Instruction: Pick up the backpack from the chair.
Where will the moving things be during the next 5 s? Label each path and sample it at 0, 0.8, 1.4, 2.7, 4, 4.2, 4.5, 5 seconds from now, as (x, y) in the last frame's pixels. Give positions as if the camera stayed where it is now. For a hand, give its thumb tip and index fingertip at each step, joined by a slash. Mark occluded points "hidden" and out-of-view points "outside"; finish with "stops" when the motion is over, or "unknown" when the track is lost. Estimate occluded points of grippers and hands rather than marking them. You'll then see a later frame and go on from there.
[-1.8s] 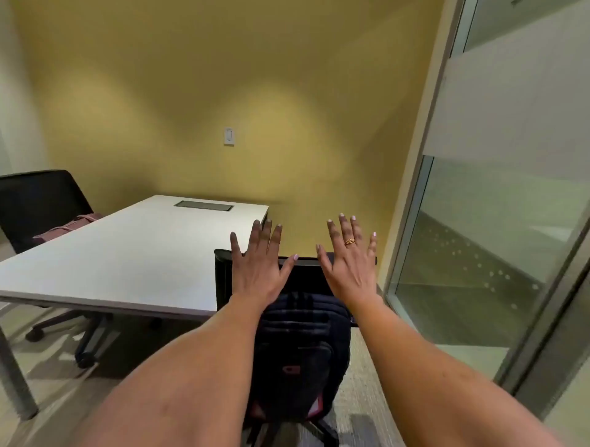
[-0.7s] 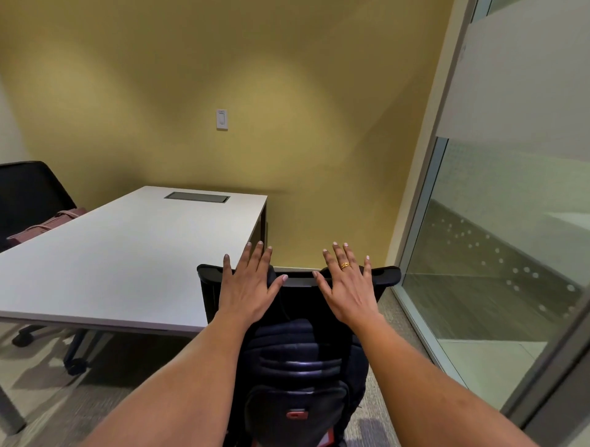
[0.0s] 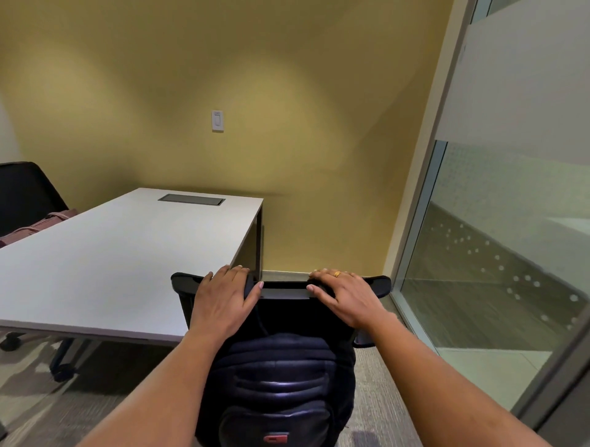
black backpack with red logo: (278, 401) (278, 399) (283, 401) (294, 376) (297, 390) (296, 390) (295, 393) (262, 409)
left hand: (258, 282)/(246, 274) (259, 285)/(249, 277) (257, 289)/(249, 278) (267, 283)/(247, 275) (262, 286)/(245, 277) (263, 286)/(247, 276) (264, 286)/(253, 275) (182, 330)/(226, 274)
right hand: (309, 284)/(309, 273) (316, 285)/(320, 283) (333, 290)/(320, 280) (354, 286)/(340, 278) (381, 259)/(382, 273) (382, 259)/(383, 273) (388, 262)/(388, 277) (355, 262)/(367, 280)

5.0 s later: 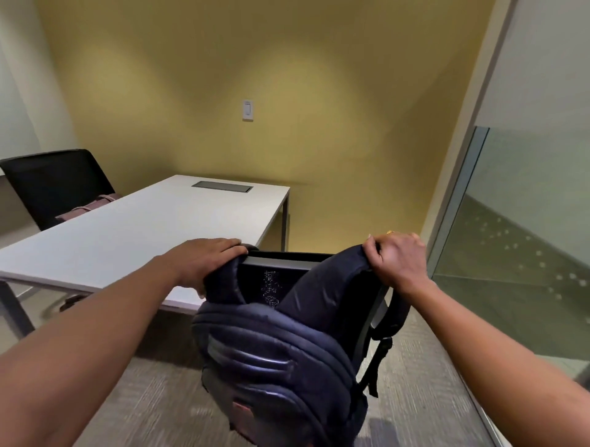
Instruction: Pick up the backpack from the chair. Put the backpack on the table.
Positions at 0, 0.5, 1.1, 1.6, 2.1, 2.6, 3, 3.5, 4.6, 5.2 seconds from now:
black backpack with red logo: (277, 373) (257, 374) (208, 378) (187, 348) (222, 336) (288, 349) (319, 334) (412, 316) outside (523, 202)
left hand: (206, 293)/(247, 247) (178, 272)/(197, 253) (85, 312)/(149, 290) (124, 273)/(157, 225) (201, 215)/(186, 221) (330, 232)/(297, 233) (378, 160)/(338, 169) (503, 126)/(450, 138) outside (547, 130)/(540, 118)
right hand: (368, 237)/(381, 257) (339, 224)/(358, 251) (267, 105)/(276, 142) (317, 81)/(298, 116) (362, 85)/(341, 113) (397, 216)/(425, 198) (412, 220)/(453, 151) (527, 194)/outside outside (565, 138)/(575, 124)

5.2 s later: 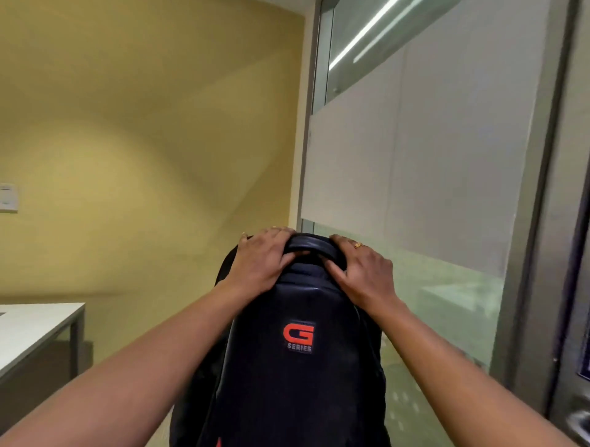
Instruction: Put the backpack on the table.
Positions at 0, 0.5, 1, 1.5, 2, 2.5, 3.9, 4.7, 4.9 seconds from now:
black backpack with red logo: (290, 361) (270, 320) (256, 293) (228, 275) (204, 265) (179, 255) (40, 252) (20, 255) (22, 255)
left hand: (299, 247)/(293, 228) (279, 240)/(269, 225) (255, 239)/(243, 231) (226, 231)/(215, 225) (199, 226)/(187, 220) (170, 217)/(156, 212) (16, 209)/(1, 200) (5, 215)/outside (6, 216)/outside
right hand: (322, 257)/(331, 237) (289, 244)/(295, 232) (261, 241)/(260, 231) (229, 232)/(227, 224) (201, 226)/(197, 218) (171, 217)/(164, 210) (25, 209)/(16, 197) (1, 217)/outside outside

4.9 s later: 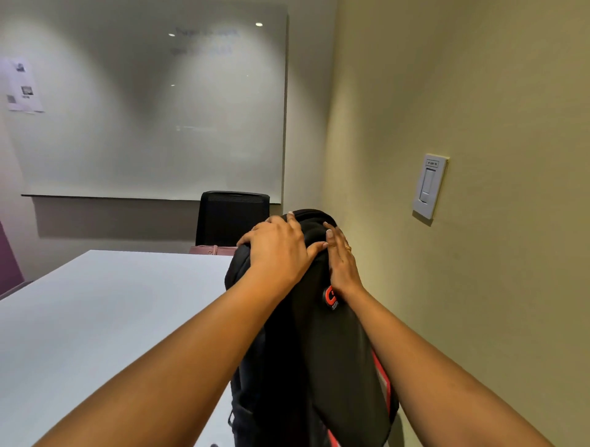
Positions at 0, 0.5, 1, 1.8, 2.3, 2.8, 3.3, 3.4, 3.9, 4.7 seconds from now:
black backpack with red logo: (309, 341) (349, 434) hidden (283, 382) (315, 339) (277, 320) (221, 308) (214, 304) (276, 332) (276, 335)
left hand: (321, 237)/(285, 205) (361, 241)/(328, 250) (413, 242)/(382, 227) (434, 228)/(394, 243) (428, 246)/(423, 225) (365, 265)/(376, 221) (337, 222)/(369, 216) (337, 219)/(365, 218) (355, 305)/(361, 260) (356, 309)/(361, 269)
right hand: (328, 230)/(324, 221) (366, 248)/(362, 240) (377, 284)/(417, 266) (445, 294)/(454, 266) (498, 296)/(522, 279) (397, 337)/(384, 286) (346, 275)/(369, 246) (347, 254)/(371, 229) (378, 331)/(388, 282) (368, 324)/(389, 292)

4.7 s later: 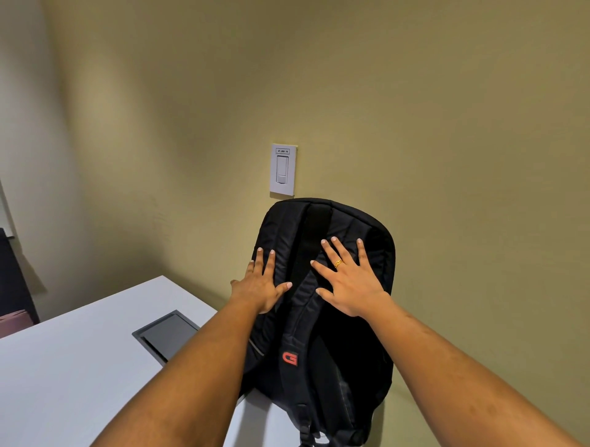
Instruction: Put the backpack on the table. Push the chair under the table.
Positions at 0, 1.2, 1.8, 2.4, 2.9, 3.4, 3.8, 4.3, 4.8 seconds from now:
black backpack with red logo: (318, 318) (306, 306) stops
left hand: (289, 282)/(270, 250) (336, 320)/(304, 290) outside/(580, 381) outside unknown
right hand: (314, 284)/(311, 254) (358, 330)/(349, 292) outside unknown

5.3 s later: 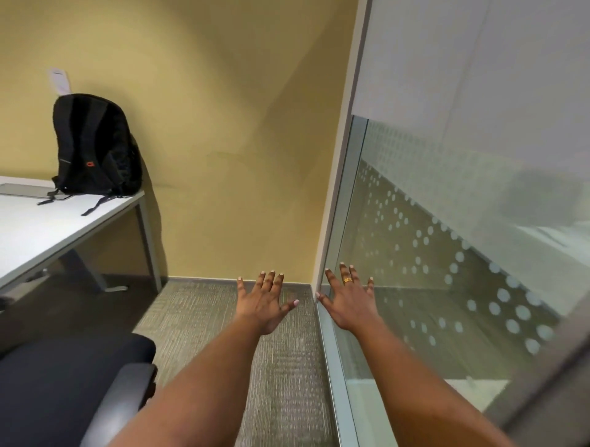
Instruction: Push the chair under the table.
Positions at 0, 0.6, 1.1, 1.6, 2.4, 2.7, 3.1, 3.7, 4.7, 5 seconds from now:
black mesh office chair: (69, 392) (69, 392) (69, 392) (69, 392) (69, 392) (69, 392) hidden outside outside outside
left hand: (297, 297)/(280, 269) (261, 369)/(248, 317) outside/(169, 397) outside unknown
right hand: (317, 289)/(329, 265) (292, 357)/(316, 317) outside/(265, 409) outside unknown

